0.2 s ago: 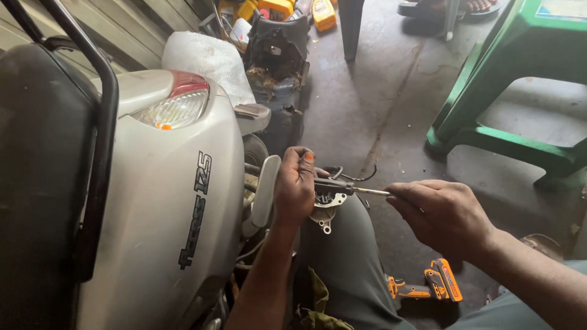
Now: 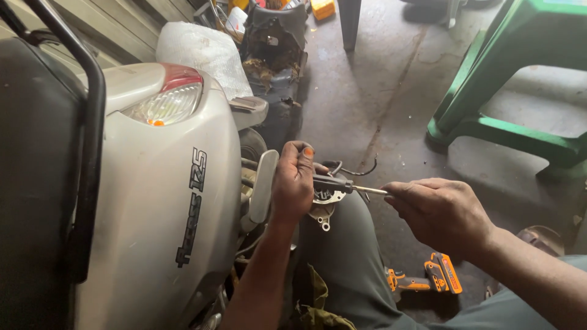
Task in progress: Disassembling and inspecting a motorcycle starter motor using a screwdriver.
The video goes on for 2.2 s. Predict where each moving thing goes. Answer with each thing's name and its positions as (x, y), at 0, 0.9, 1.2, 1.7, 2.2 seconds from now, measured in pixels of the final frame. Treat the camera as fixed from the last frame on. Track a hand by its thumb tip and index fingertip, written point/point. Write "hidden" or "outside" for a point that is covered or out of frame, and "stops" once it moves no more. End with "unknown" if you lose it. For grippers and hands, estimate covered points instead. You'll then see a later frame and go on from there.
dark-handled screwdriver: (352, 187) (368, 173) (364, 169) hidden hidden
metal starter motor housing: (325, 200) (336, 199) (342, 199) stops
left hand: (310, 149)/(314, 152) (325, 157)/(330, 158) (338, 168)/(341, 168) (346, 175)/(351, 175) (344, 177)/(346, 170)
right hand: (387, 203)/(389, 191) (396, 163)/(384, 159) (370, 170)/(364, 162) (352, 180)/(355, 166) (355, 182)/(354, 169)

